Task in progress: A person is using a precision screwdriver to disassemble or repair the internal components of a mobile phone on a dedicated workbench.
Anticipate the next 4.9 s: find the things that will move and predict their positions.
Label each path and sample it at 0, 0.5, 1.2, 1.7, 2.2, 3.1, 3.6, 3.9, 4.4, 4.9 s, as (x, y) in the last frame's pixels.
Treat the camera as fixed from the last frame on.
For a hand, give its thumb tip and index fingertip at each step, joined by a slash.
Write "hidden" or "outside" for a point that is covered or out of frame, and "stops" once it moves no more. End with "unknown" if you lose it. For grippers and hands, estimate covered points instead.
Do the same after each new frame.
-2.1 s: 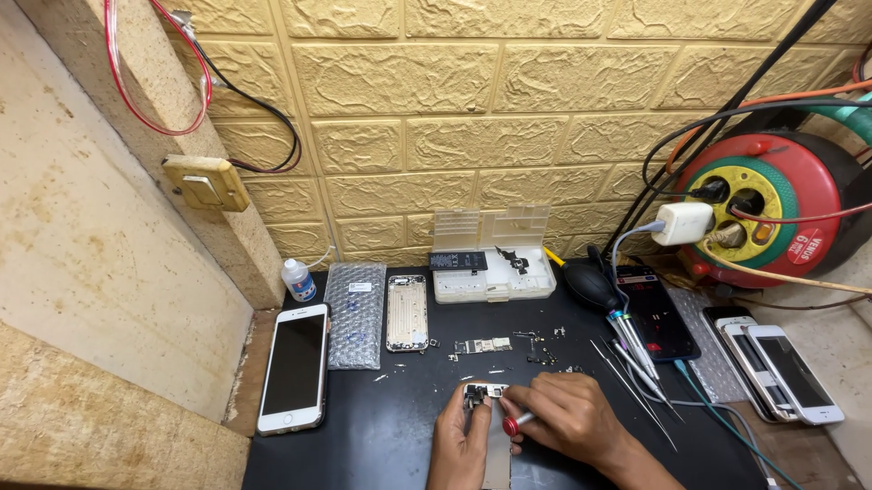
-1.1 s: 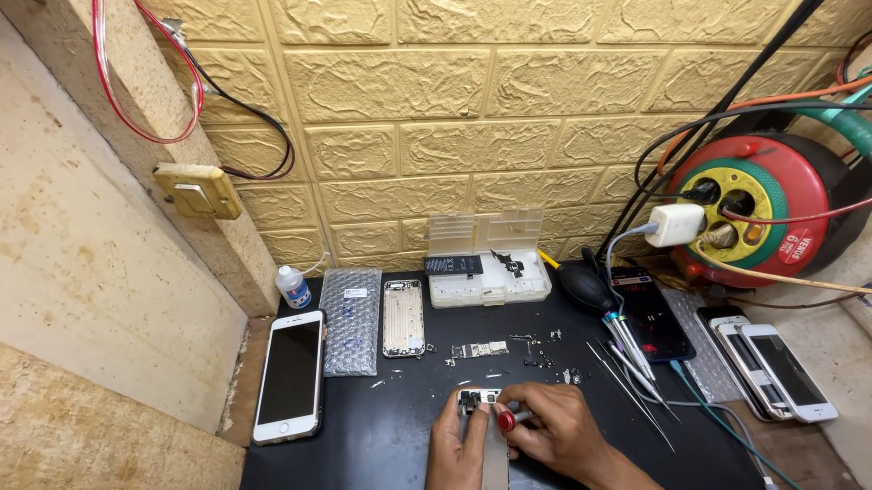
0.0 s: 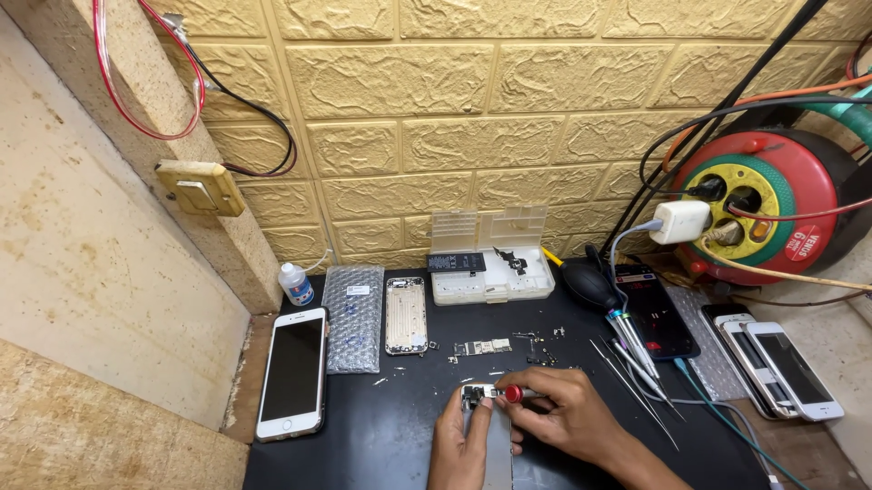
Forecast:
red-capped precision screwdriver: (522, 393) (522, 409) (553, 381) (530, 400) (523, 402) (506, 418) (501, 420) (511, 423) (556, 450) (556, 449)
phone display assembly with metal backplate: (495, 437) (496, 438) (498, 440) (501, 441) (500, 441) (499, 441) (498, 445) (500, 447) (537, 469) (538, 467)
left hand: (490, 396)/(502, 397) (491, 396)/(502, 401) (493, 398)/(505, 399) (501, 399)/(510, 397) (495, 400)/(506, 406) (495, 399)/(510, 405) (491, 407)/(503, 396) (495, 408)/(509, 406) (539, 443)/(545, 429) (538, 444)/(544, 430)
right hand: (501, 399)/(497, 392) (500, 403)/(506, 397) (550, 389)/(540, 380) (517, 406)/(511, 391) (510, 404)/(507, 394) (503, 410)/(510, 403) (497, 414)/(510, 405) (500, 420)/(511, 409) (540, 454)/(549, 441) (540, 455)/(547, 438)

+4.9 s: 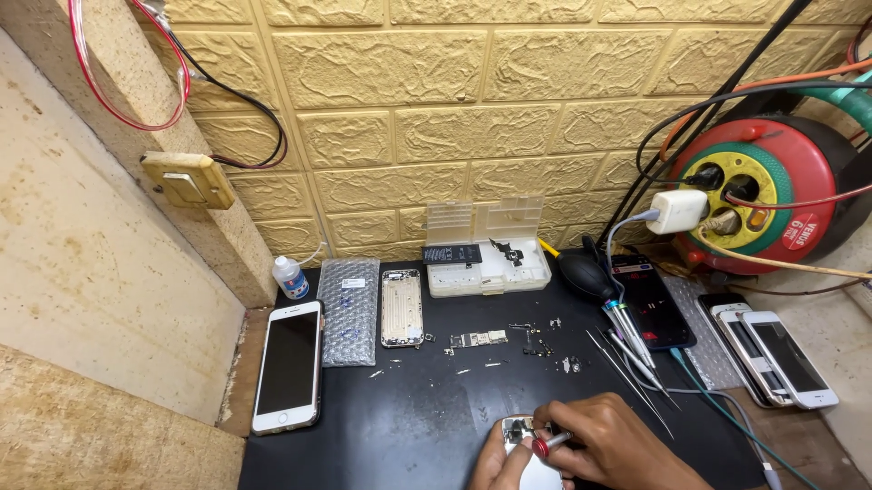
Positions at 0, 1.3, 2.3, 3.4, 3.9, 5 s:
red-capped precision screwdriver: (552, 442) (524, 416) (518, 438) (527, 405) (524, 400) (519, 440)
phone display assembly with metal backplate: (534, 460) (499, 443) (502, 452) stops
left hand: (534, 438)/(540, 423) (498, 403)/(511, 405) (499, 408)/(512, 411) stops
right hand: (536, 448)/(543, 431) (515, 407)/(506, 397) (506, 422)/(515, 411) (507, 411)/(503, 398) (505, 410)/(511, 409) (502, 421)/(512, 414)

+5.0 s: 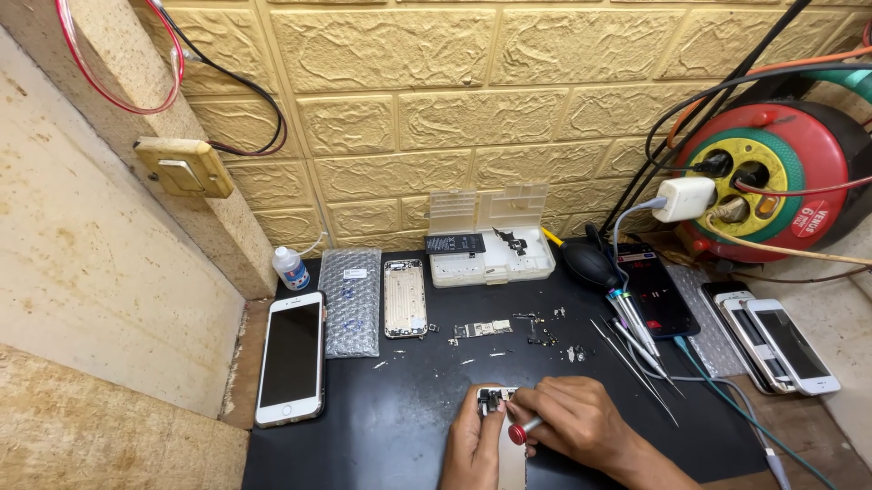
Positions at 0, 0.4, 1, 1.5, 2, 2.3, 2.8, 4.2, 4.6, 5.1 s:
red-capped precision screwdriver: (526, 429) (523, 427) (524, 434) (545, 376) (536, 383) (531, 391) (527, 393) (517, 400) stops
left hand: (501, 402)/(514, 404) (498, 400)/(511, 400) (496, 403)/(508, 399) (500, 397)/(513, 393) (500, 397)/(509, 393) (499, 397)/(508, 389) stops
right hand: (508, 410)/(518, 402) (506, 404)/(515, 405) (508, 412)/(510, 404) (521, 396)/(525, 400) (511, 400)/(526, 409) (514, 399)/(514, 401) (512, 403)/(510, 401) (511, 404)/(498, 393) (509, 401)/(500, 398) (506, 398)/(505, 396)

